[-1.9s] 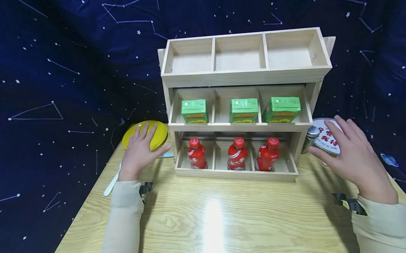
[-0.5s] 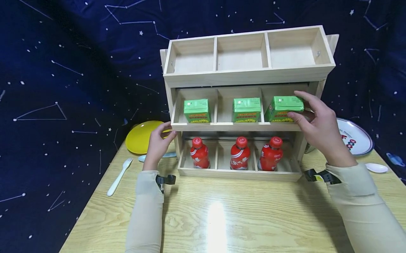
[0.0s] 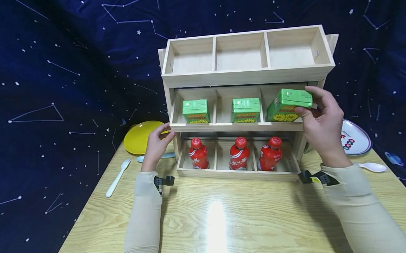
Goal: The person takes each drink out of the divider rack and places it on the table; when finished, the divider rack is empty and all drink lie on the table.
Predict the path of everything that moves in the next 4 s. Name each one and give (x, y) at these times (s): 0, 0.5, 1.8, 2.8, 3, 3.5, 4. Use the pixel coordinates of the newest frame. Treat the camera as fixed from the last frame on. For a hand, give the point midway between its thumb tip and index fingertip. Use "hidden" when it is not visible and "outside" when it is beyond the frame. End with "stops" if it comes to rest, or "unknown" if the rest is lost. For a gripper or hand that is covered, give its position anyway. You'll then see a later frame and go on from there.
green drink carton: (289, 105) (319, 102) (322, 151) (313, 153) (313, 158) stops
right hand: (304, 98) (342, 90) (338, 144) (329, 148) (336, 143) (318, 132) (276, 118)

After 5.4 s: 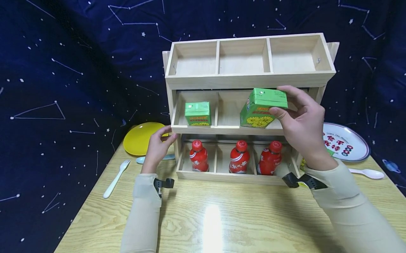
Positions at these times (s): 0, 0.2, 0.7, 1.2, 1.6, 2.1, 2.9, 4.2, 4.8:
green drink carton: (263, 108) (274, 116) (318, 142) (357, 169) (356, 174) (345, 174) stops
right hand: (277, 99) (290, 105) (337, 130) (376, 157) (372, 164) (362, 165) (370, 159) (246, 126) (207, 111)

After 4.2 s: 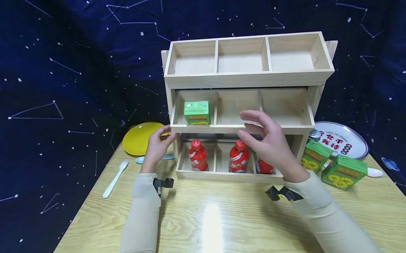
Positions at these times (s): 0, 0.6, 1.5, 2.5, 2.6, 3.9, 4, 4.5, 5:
green drink carton: (197, 112) (197, 112) (208, 109) (282, 151) (301, 158) (391, 184) (389, 183) (384, 181) (385, 178)
right hand: (245, 125) (206, 110) (215, 102) (294, 145) (313, 151) outside outside (403, 174) (399, 162)

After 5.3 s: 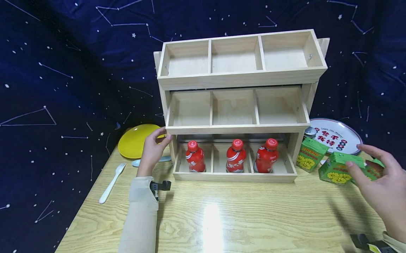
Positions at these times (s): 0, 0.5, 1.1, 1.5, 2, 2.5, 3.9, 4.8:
red drink bottle: (266, 156) (266, 156) (265, 156) (266, 156) (282, 153) (318, 162) (319, 169) (322, 164)
right hand: (356, 153) (301, 149) (270, 144) (273, 144) (294, 139) (331, 144) (330, 150) (289, 144)

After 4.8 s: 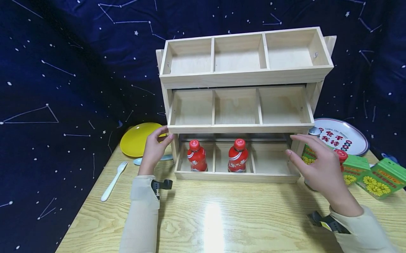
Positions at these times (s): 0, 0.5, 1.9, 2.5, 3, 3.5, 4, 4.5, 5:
red drink bottle: (238, 156) (238, 156) (252, 156) (281, 169) (303, 179) (303, 182) stops
right hand: (292, 145) (257, 145) (259, 142) (291, 154) (312, 163) (313, 168) (314, 163) (295, 159) (247, 158)

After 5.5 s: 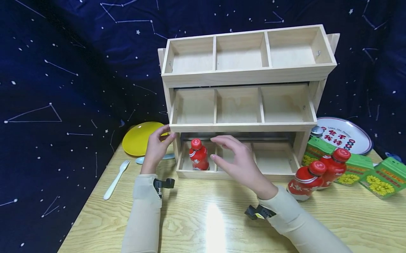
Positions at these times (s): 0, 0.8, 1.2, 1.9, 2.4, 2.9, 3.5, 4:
red drink bottle: (199, 155) (198, 155) (199, 155) (210, 156) (232, 171) (256, 180) (262, 185) (262, 185)
right hand: (215, 149) (198, 146) (199, 145) (210, 144) (236, 158) (259, 167) (267, 173) (266, 173)

